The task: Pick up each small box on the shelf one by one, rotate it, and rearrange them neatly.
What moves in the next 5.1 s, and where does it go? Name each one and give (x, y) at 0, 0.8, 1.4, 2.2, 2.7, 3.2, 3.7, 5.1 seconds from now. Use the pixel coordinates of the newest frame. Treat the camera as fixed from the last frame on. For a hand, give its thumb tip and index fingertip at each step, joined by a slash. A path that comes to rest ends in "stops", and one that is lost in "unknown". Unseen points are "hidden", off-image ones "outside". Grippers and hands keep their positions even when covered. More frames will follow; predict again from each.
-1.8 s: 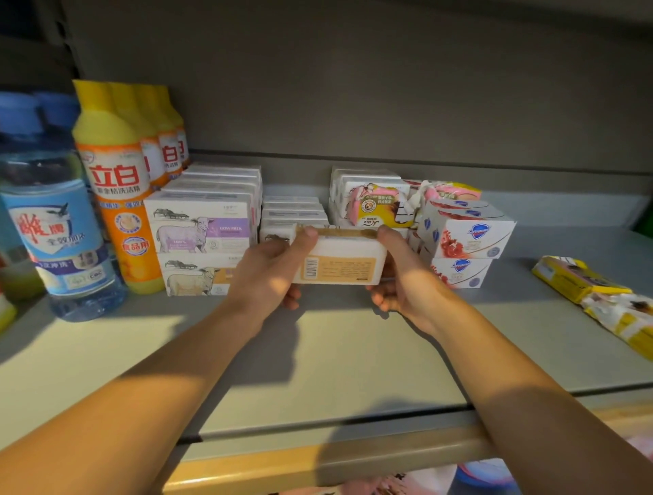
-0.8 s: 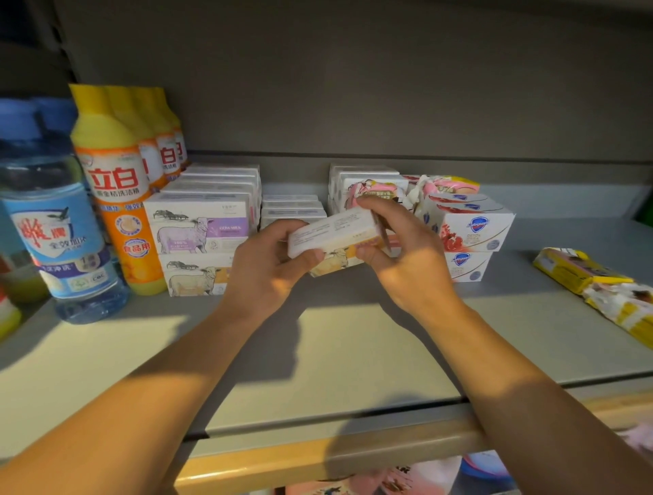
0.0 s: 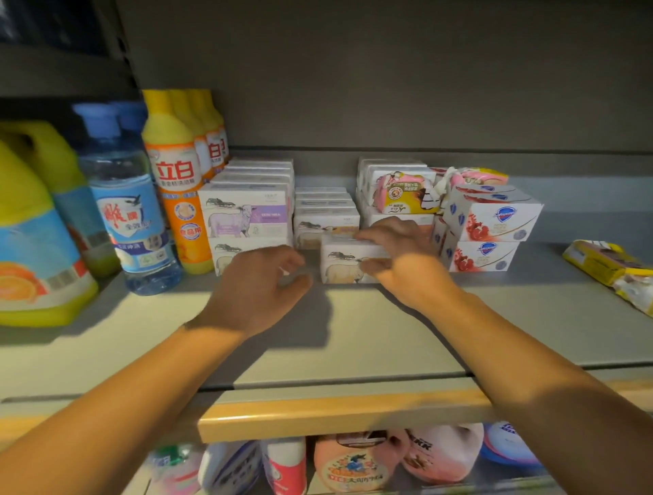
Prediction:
white and orange soap box: (355, 259) (324, 242) stops
yellow and pink soap packet: (405, 193) (405, 193) (397, 189) (316, 277) (306, 254) (312, 245) (312, 264) outside
left hand: (310, 271)/(304, 260) (261, 300)/(246, 301) (319, 288)/(318, 270) (308, 270)/(304, 270) (286, 255)/(295, 236) (289, 264)/(292, 229) (285, 256)/(280, 276) (531, 345)/(513, 310)
right hand: (364, 264)/(358, 233) (331, 241)/(325, 221) (394, 198)/(396, 162) (305, 272)/(301, 229) (327, 273)/(327, 245) (340, 263)/(338, 220) (331, 266)/(350, 219) outside

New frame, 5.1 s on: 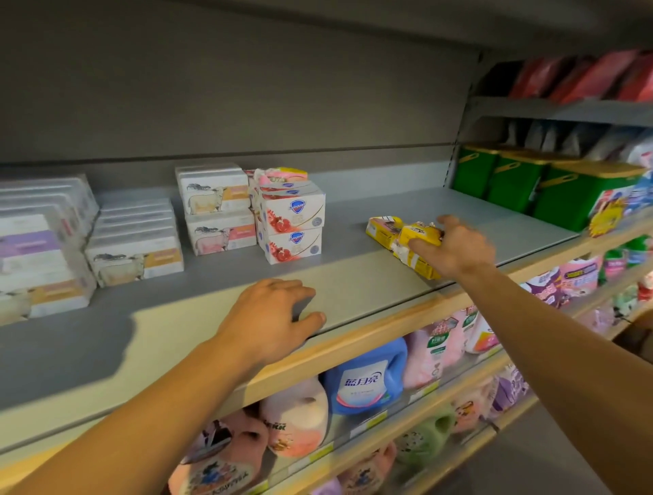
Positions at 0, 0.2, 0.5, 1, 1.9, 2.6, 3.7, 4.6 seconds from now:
yellow and pink soap packet: (424, 241) (410, 239) stops
white and pink soap box: (222, 234) (222, 234) (222, 234) (213, 234) (118, 296) (96, 277) (55, 271) (76, 301)
left hand: (322, 311)/(315, 285) (321, 312)/(314, 290) (229, 310)/(225, 295) (138, 312)/(122, 320) (103, 290)/(111, 273) (74, 271)/(87, 274) (70, 281)/(56, 233) (89, 310)/(86, 306)
right hand: (411, 240)/(437, 224) (383, 243)/(400, 214) (264, 259)/(273, 225) (198, 245)/(206, 207) (131, 286)/(112, 255) (151, 257)/(157, 254) (145, 282)/(154, 240) (160, 290)/(145, 255)

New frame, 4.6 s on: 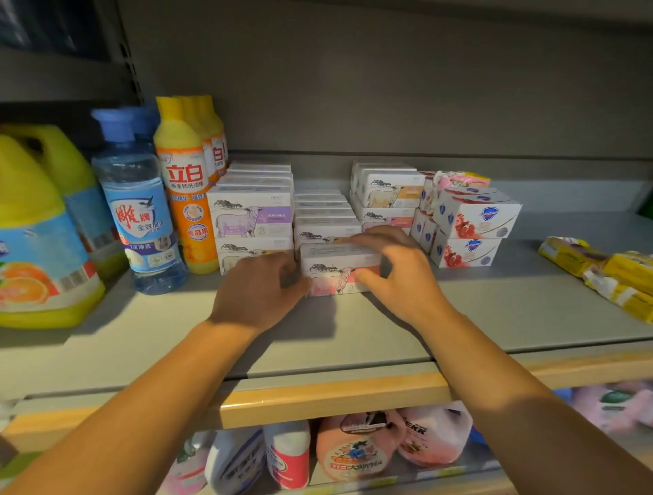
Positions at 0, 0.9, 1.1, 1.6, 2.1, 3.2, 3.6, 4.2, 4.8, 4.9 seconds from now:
white and pink soap box: (340, 270) (321, 254) (320, 254) (320, 254) (326, 244) stops
white and orange soap box: (393, 191) (393, 191) (393, 191) (393, 191) (389, 191) (323, 237) (310, 272) (319, 266) (319, 279) (318, 274)
left hand: (313, 278)/(300, 274) (296, 311)/(285, 290) (295, 311)/(286, 292) (297, 309)/(286, 290) (306, 290)/(298, 280) (288, 255)/(289, 253) (279, 259)/(291, 269) (289, 251)/(289, 267) (290, 271)/(291, 246) (291, 272)/(289, 235)
right hand: (359, 273)/(351, 239) (336, 251)/(326, 228) (336, 252)/(326, 228) (339, 252)/(329, 228) (378, 203)/(381, 178) (317, 248)/(319, 204) (319, 272)/(326, 233) (346, 251)/(342, 269) (331, 280)/(335, 245) (331, 284)/(331, 246)

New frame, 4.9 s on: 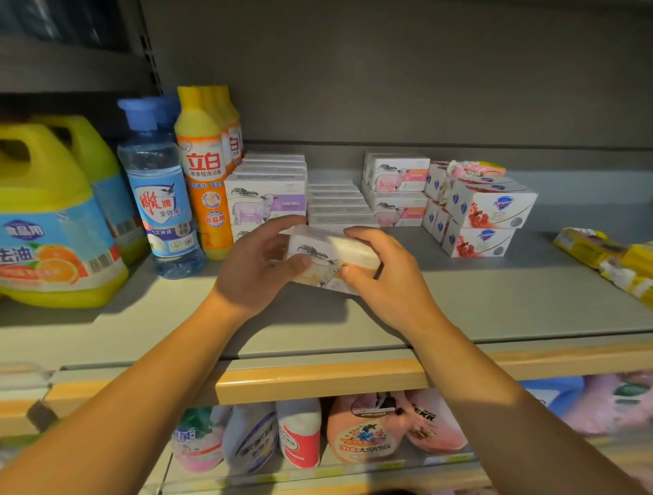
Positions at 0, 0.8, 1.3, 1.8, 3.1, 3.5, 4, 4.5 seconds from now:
white and orange soap box: (332, 260) (358, 184) (334, 175) (323, 166) (331, 168) stops
white and pink soap box: (400, 175) (400, 175) (400, 175) (400, 175) (378, 154) (342, 222) (324, 275) (312, 275)
left hand: (305, 257)/(304, 222) (302, 199)/(287, 178) (301, 198)/(288, 176) (302, 197)/(289, 174) (296, 194)/(286, 167) (316, 223)/(324, 207) (292, 267)/(303, 258) (271, 256)/(286, 264)
right hand: (344, 270)/(344, 233) (363, 191)/(365, 163) (339, 184)/(332, 155) (329, 179)/(318, 147) (376, 160)/(375, 127) (338, 230)/(336, 193) (321, 265)/(322, 230) (336, 300)/(347, 241)

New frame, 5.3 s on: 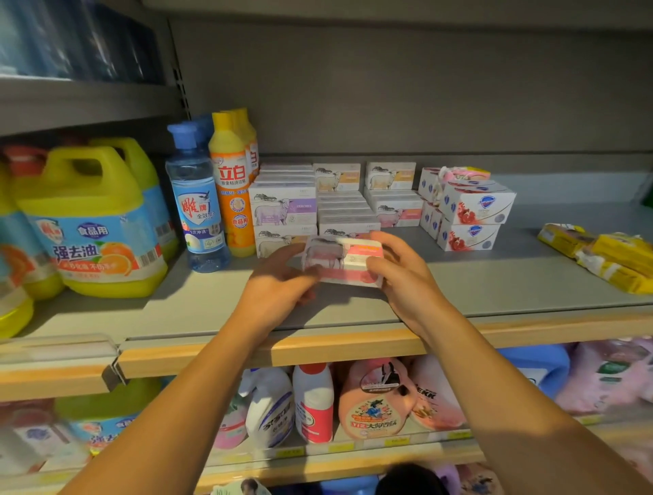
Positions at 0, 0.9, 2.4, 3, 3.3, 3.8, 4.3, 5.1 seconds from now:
white and pink soap box: (343, 261) (325, 262) (339, 173) (332, 177) (332, 175) (334, 180) stops
white and pink soap box: (398, 213) (398, 213) (398, 213) (398, 213) (398, 213) (391, 214) (392, 209) (321, 251)
left hand: (318, 266)/(316, 246) (305, 263)/(300, 235) (316, 270)/(310, 271) (311, 274)/(311, 272) (311, 273)/(313, 268) (317, 264)/(306, 273) (319, 261)/(308, 272) (301, 238)/(298, 254)
right hand: (365, 268)/(362, 237) (344, 282)/(345, 253) (356, 179)/(345, 156) (342, 179)/(335, 162) (341, 179)/(338, 159) (382, 219)/(389, 193) (387, 210)/(394, 189) (325, 260)/(333, 219)

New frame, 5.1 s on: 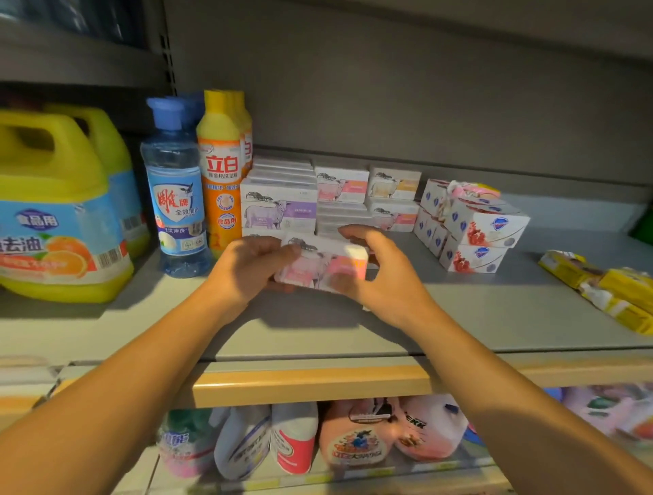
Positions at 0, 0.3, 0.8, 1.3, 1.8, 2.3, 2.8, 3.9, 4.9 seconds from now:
white and pink soap box: (320, 264) (322, 265) (338, 264) (325, 268) (331, 267) (373, 193) (342, 190) stops
white and pink soap box: (394, 216) (394, 216) (394, 216) (394, 216) (394, 216) hidden hidden (390, 214) (323, 278)
left hand: (299, 248)/(294, 266) (286, 231)/(296, 249) (301, 238)/(297, 269) (301, 254)/(306, 246) (315, 277)/(319, 238) (318, 292)/(307, 279) (315, 294)/(306, 280) (318, 285)/(308, 279) (304, 254)/(311, 242)
right hand: (327, 278)/(338, 230) (339, 276)/(343, 251) (370, 243)/(346, 268) (343, 290)/(352, 229) (328, 287)/(336, 247) (385, 206)/(386, 173) (351, 188)/(346, 166) (380, 221)/(388, 197) (321, 249)/(321, 250)

